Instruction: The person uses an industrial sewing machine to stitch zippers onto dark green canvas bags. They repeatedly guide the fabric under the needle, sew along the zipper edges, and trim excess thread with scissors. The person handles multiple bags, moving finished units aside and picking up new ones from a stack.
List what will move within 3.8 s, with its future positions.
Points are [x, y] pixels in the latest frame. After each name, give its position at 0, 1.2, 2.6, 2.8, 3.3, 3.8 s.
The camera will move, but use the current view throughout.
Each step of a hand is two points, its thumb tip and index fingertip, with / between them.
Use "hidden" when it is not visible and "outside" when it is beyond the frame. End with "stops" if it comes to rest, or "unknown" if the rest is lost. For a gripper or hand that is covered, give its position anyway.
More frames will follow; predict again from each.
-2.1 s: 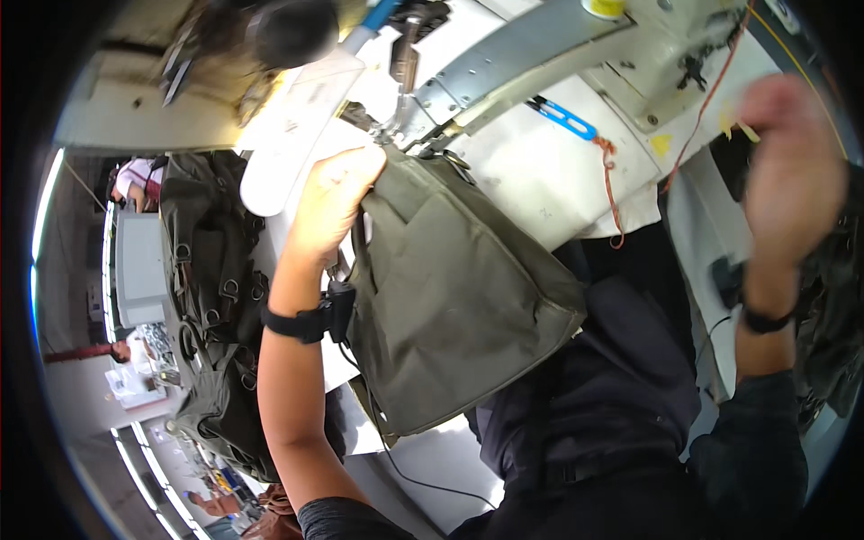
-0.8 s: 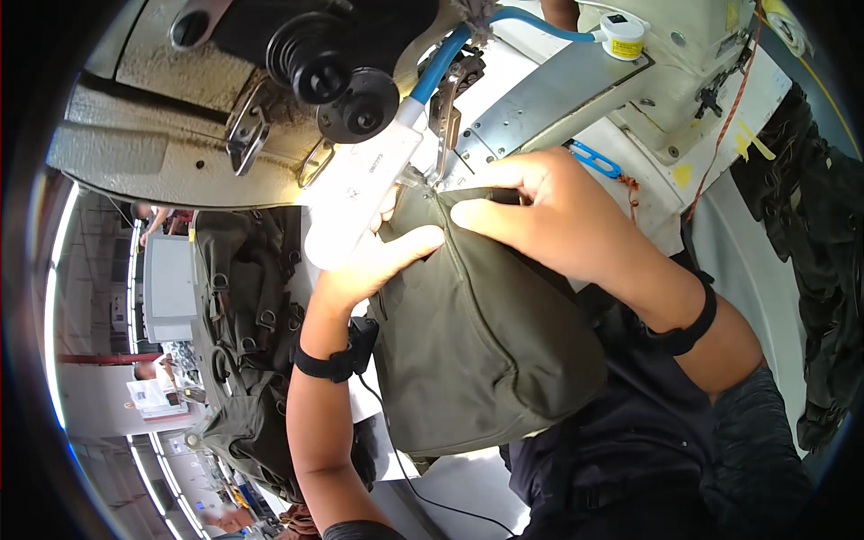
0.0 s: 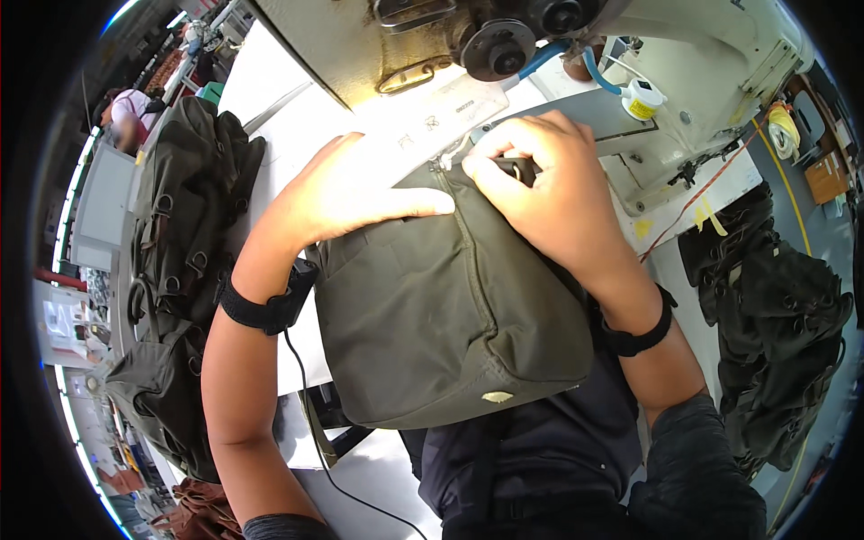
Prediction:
dark green canvas bag: [452, 290] [365, 265] [345, 204] [339, 198] [335, 198] [357, 206]
left hand: [449, 200]/[451, 110] [298, 173]/[300, 147] [414, 257]/[437, 193] [419, 256]/[437, 192] [450, 251]/[424, 182] [447, 218]/[423, 198]
right hand: [479, 166]/[492, 162] [454, 240]/[463, 243] [468, 201]/[450, 226] [472, 203]/[446, 219] [476, 194]/[445, 196] [453, 228]/[452, 218]

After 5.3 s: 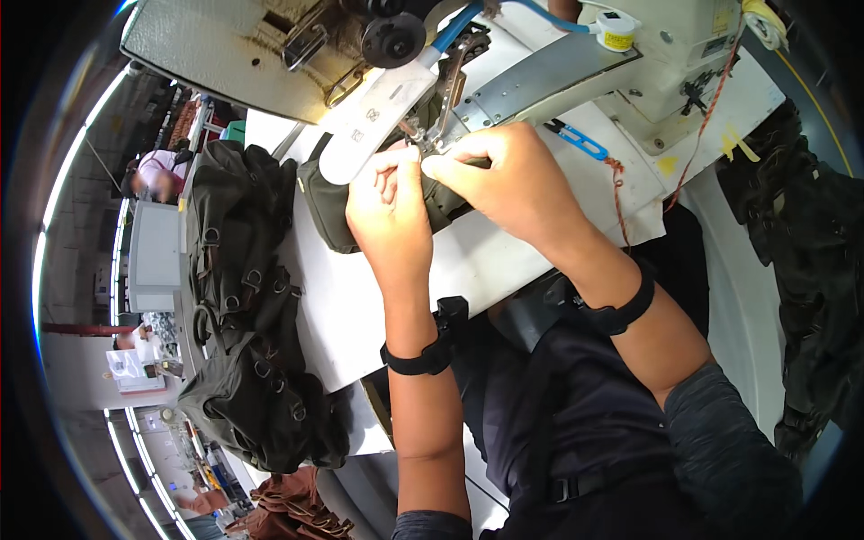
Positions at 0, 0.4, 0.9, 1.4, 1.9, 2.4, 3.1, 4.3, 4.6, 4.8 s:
dark green canvas bag: [354, 192] [383, 184] [372, 195] [350, 193] [348, 180] [347, 175] [355, 182] [350, 183] [378, 189] [363, 170]
left hand: [412, 158]/[407, 155] [460, 227]/[440, 184] [451, 230]/[444, 182] [444, 213]/[432, 164] [433, 206]/[441, 172] [432, 205]/[438, 166] [429, 203]/[443, 167] [429, 204]/[442, 171] [491, 269]/[451, 200] [482, 209]/[416, 154]
right hand: [437, 165]/[468, 182] [472, 209]/[456, 195] [465, 179]/[461, 203] [461, 154]/[467, 181] [495, 129]/[486, 121] [459, 131]/[471, 118] [456, 130]/[465, 129] [460, 127]/[467, 127] [461, 126]/[473, 126] [455, 142]/[465, 137]

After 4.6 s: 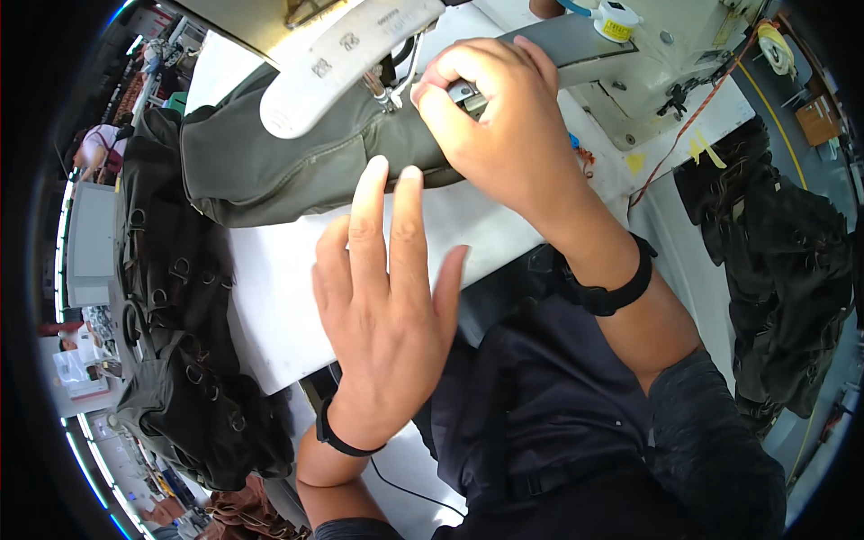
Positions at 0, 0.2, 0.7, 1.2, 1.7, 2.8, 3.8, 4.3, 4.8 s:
dark green canvas bag: [324, 162] [308, 138] [389, 133] [389, 136] [377, 119] [373, 127] [364, 116] [363, 111] [363, 119]
left hand: [450, 261]/[412, 179] [441, 192]/[374, 122] [387, 160]/[371, 114] [389, 153]/[372, 112] [382, 164]/[392, 133] [392, 174]/[393, 155] [399, 163]/[401, 147] [397, 159]/[396, 142] [395, 177]/[397, 147]
right hand: [429, 95]/[442, 97] [423, 111]/[435, 107] [425, 63]/[474, 44] [398, 70]/[428, 61] [418, 76]/[445, 45] [430, 150]/[407, 169] [420, 155]/[409, 167] [410, 161]/[407, 168] [427, 163]/[415, 181]

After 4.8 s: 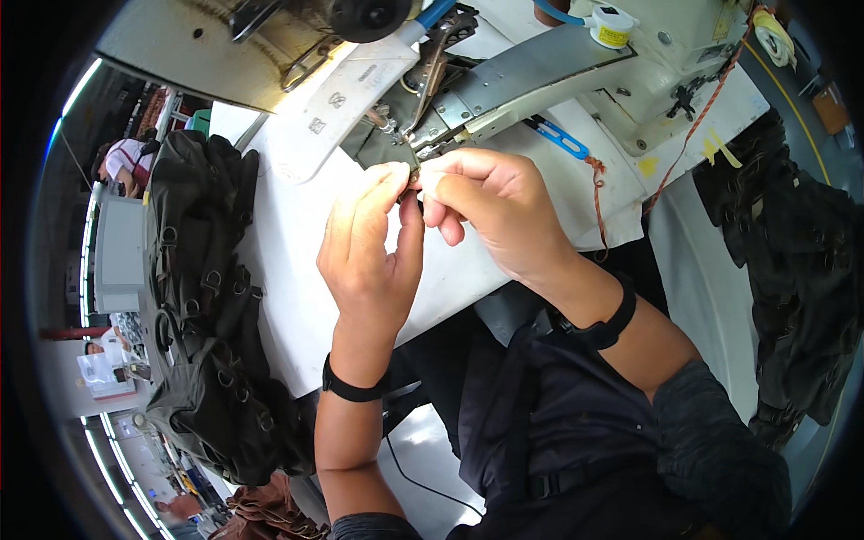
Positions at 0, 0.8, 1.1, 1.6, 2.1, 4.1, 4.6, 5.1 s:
dark green canvas bag: [374, 144] [377, 152] [374, 148] [382, 138] [383, 132] [297, 202] [345, 221] [355, 214]
left hand: [409, 195]/[406, 171] [401, 187]/[401, 174] [397, 182]/[397, 167] [394, 176]/[393, 155] [392, 171]/[391, 149] [382, 209]/[384, 159] [394, 148]/[402, 147] [395, 146]/[405, 144]
right hand: [436, 183]/[426, 200] [420, 167]/[420, 188] [417, 160]/[414, 180] [423, 149]/[411, 179] [473, 189]/[478, 203] [415, 106]/[422, 117] [554, 93]/[524, 71] unknown

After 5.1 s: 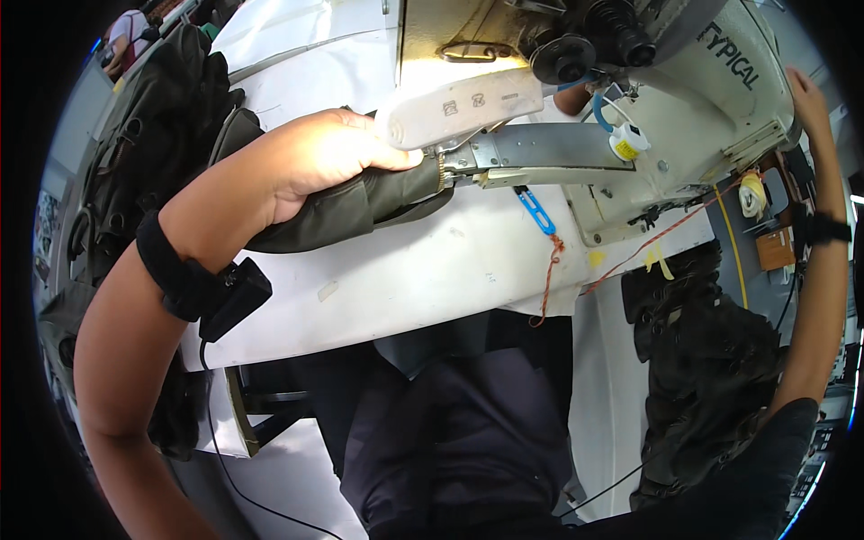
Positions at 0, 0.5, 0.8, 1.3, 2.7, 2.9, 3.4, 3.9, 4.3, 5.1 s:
dark green canvas bag: [337, 202] [347, 197] [344, 203] [344, 205] [319, 190] [304, 176] [306, 204] [357, 316] [376, 321] [370, 304]
left hand: [411, 156]/[413, 158] [412, 155]/[413, 153] [410, 155]/[405, 154] [413, 158]/[412, 160] [410, 170]/[405, 165] [397, 210]/[383, 158] [231, 174]/[231, 138] [348, 157]/[351, 147] [395, 168]/[395, 176] [391, 147]/[408, 137]
right hand: [781, 66]/[777, 65] [774, 138]/[764, 134] [790, 84]/[780, 85] [791, 133]/[773, 125] [751, 128]/[741, 122] [762, 191]/[757, 174] [386, 228]/[387, 203] [439, 223]/[399, 232] [439, 247]/[429, 285] [440, 252]/[452, 299]

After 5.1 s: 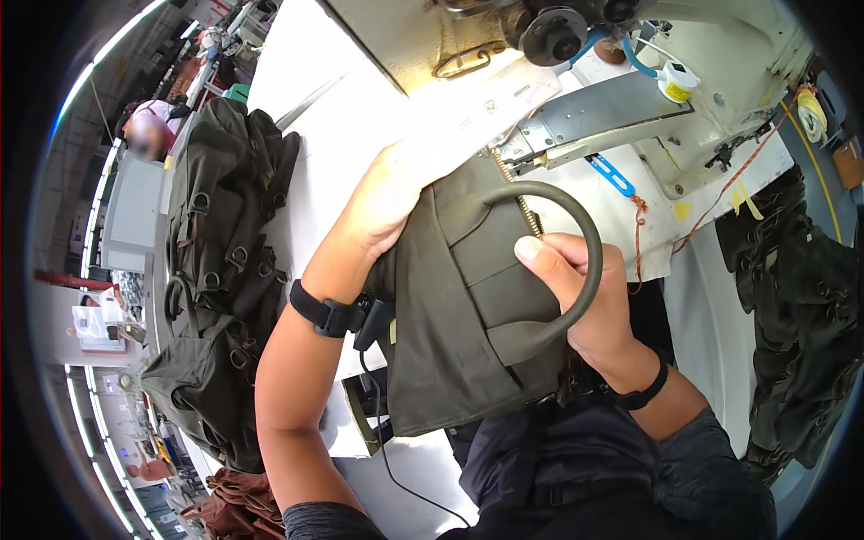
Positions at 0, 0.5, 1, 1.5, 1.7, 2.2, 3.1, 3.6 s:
dark green canvas bag: [466, 304] [465, 284] [484, 310] [483, 319] [488, 312] [500, 277] [487, 272] [468, 245]
left hand: [452, 150]/[467, 135] [458, 113]/[469, 96] [424, 288]/[415, 238] [511, 344]/[533, 336] [509, 346]/[533, 336] [540, 349]/[573, 314] [545, 373]/[513, 282] [549, 361]/[497, 270]
right hand: [521, 244]/[543, 286] [512, 202]/[551, 248] [566, 298]/[563, 310] [559, 311]/[549, 337] [559, 317]/[549, 347] [543, 317]/[537, 345] [548, 337]/[551, 378] [548, 322]/[555, 362]

